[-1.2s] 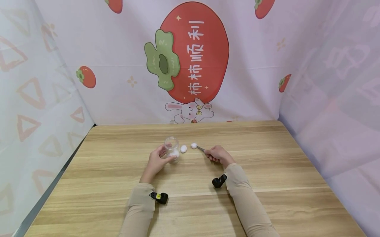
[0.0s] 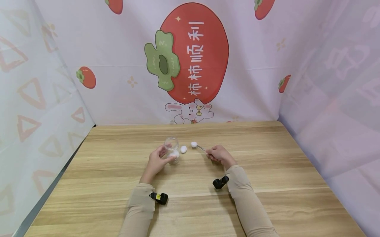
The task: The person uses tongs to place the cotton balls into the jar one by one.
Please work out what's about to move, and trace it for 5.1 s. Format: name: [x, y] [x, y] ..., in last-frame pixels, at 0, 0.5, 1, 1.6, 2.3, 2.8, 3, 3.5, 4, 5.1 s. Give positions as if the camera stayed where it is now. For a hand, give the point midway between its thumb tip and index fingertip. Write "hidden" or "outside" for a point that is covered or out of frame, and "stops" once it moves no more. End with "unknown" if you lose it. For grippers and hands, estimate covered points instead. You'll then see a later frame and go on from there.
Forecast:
metal tweezer tongs: [204, 151] [204, 150] [203, 148] [201, 145] [199, 143] [197, 143] [196, 143] [192, 144] [187, 145] [187, 148]
white cotton ball: [194, 144] [194, 143] [192, 141] [191, 138] [187, 136] [185, 136] [184, 136] [179, 138] [174, 139] [175, 145]
right hand: [207, 154] [207, 155] [207, 153] [206, 151] [203, 149] [202, 149] [201, 149] [197, 150] [192, 151] [193, 155]

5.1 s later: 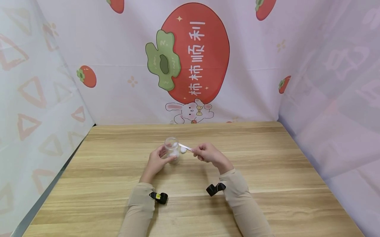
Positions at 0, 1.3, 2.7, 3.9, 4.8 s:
metal tweezer tongs: [188, 148] [192, 151] stops

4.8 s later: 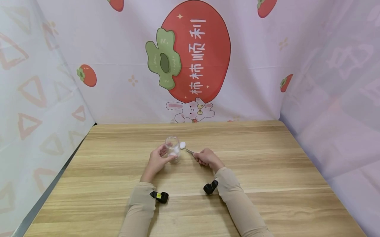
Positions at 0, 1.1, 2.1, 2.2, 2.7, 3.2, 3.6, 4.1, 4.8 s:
metal tweezer tongs: [192, 153] [189, 152] [189, 151] [190, 151] [193, 152] [192, 151] [192, 147] [192, 145] [190, 145]
white cotton ball: [182, 145] [182, 145] [183, 145] [183, 145] [184, 143] [184, 141] [184, 139] [183, 136] [181, 135]

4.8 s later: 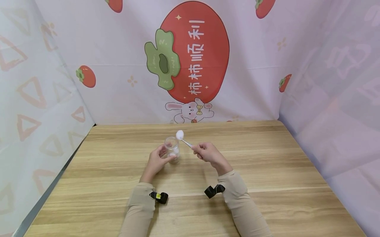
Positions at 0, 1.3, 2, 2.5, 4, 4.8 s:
metal tweezer tongs: [189, 145] [182, 150] [187, 146] [195, 146] [209, 155] [210, 158]
right hand: [193, 152] [186, 156] [189, 153] [196, 152] [207, 153] [209, 157]

